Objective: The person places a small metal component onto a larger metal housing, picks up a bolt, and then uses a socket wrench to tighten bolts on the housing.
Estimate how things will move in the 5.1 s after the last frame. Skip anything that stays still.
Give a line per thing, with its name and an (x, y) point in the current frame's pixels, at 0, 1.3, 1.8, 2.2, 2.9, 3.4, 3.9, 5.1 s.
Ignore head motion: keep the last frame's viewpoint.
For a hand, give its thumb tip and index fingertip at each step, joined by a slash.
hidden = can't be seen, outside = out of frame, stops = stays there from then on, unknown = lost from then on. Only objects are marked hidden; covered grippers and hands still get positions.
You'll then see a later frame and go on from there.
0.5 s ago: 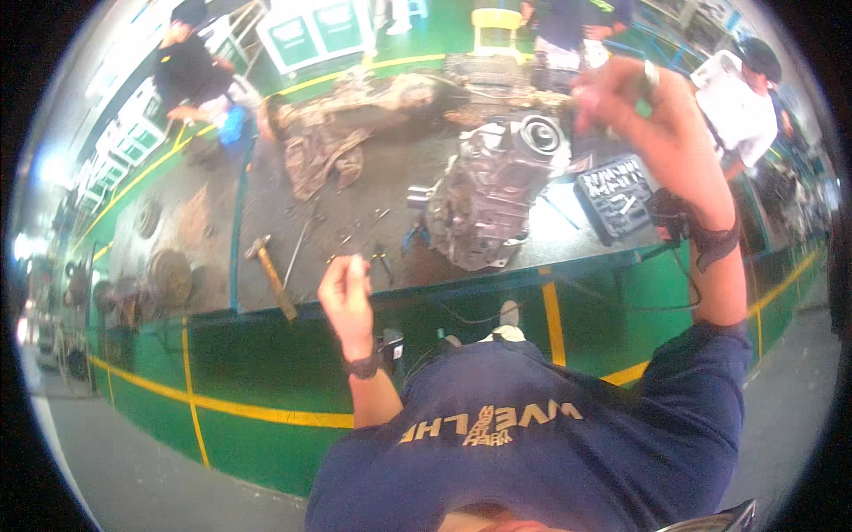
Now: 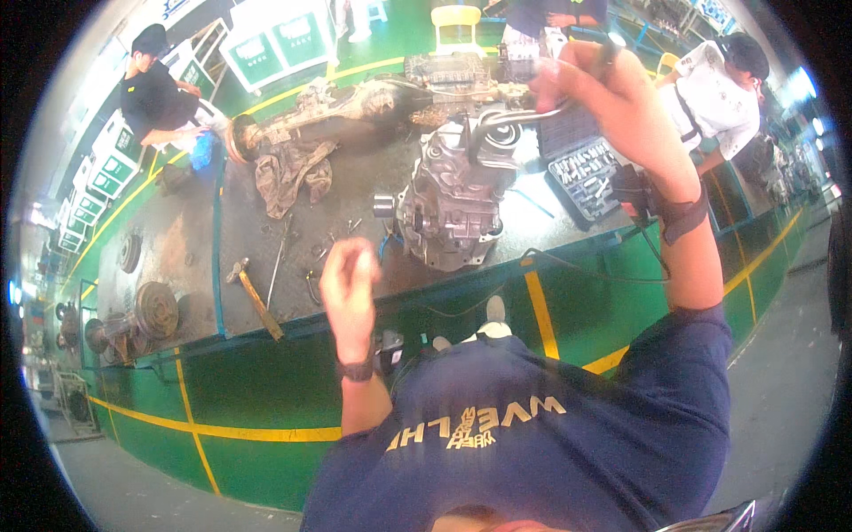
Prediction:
bent chrome socket wrench handle: (535, 116) (557, 95) (531, 36) (497, 82) (460, 86) (527, 103) (498, 120) (520, 66)
small metal socket: hidden hidden hidden hidden hidden hidden (381, 206) (355, 251)
left hand: (362, 259)/(363, 254) (517, 96)/(528, 88) (516, 72)/(525, 63) (464, 89)/(491, 78) (440, 145)/(442, 128) (311, 136)/(309, 122) (379, 219)/(380, 205) (346, 248)/(347, 242)
right hand: (554, 55)/(555, 76) (586, 23)/(605, 72) (497, 22)/(488, 73) outside/(590, 61) outside/(452, 28) (433, 8)/(455, 52) (438, 4)/(478, 61) outside/(517, 11)

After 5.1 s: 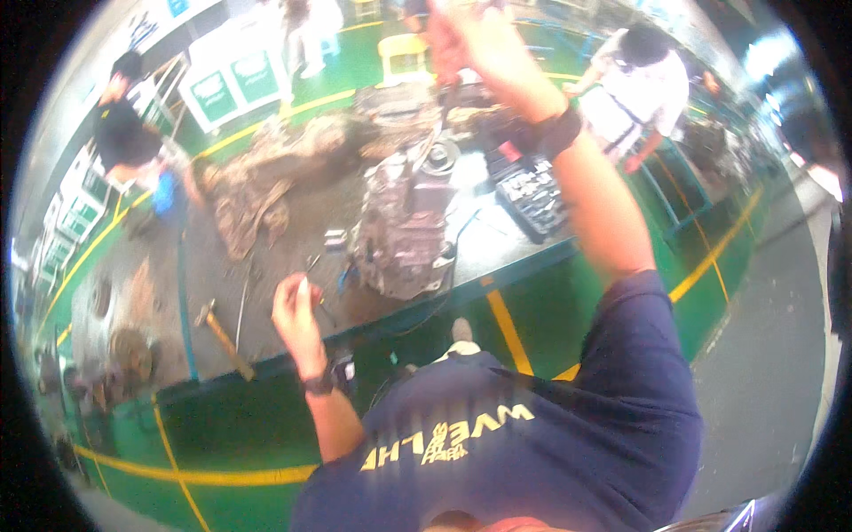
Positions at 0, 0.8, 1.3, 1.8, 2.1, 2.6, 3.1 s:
bent chrome socket wrench handle: (443, 100) (472, 145) (435, 119) (407, 138) (453, 117) (476, 118) (492, 120)
small metal socket: (311, 287) (308, 315) (319, 311) (370, 147) hidden hidden hidden
left hand: (303, 286)/(303, 279) (300, 311)/(301, 305) (315, 310)/(315, 303) (386, 149)/(387, 137) (503, 133)/(500, 123) (514, 138)/(504, 121) (520, 157)/(509, 140)
right hand: (431, 1)/(438, 46) (429, 56)/(426, 114) outside/(469, 51) outside/(460, 66) outside/(453, 48) (418, 22)/(436, 54) (470, 20)/(482, 49)

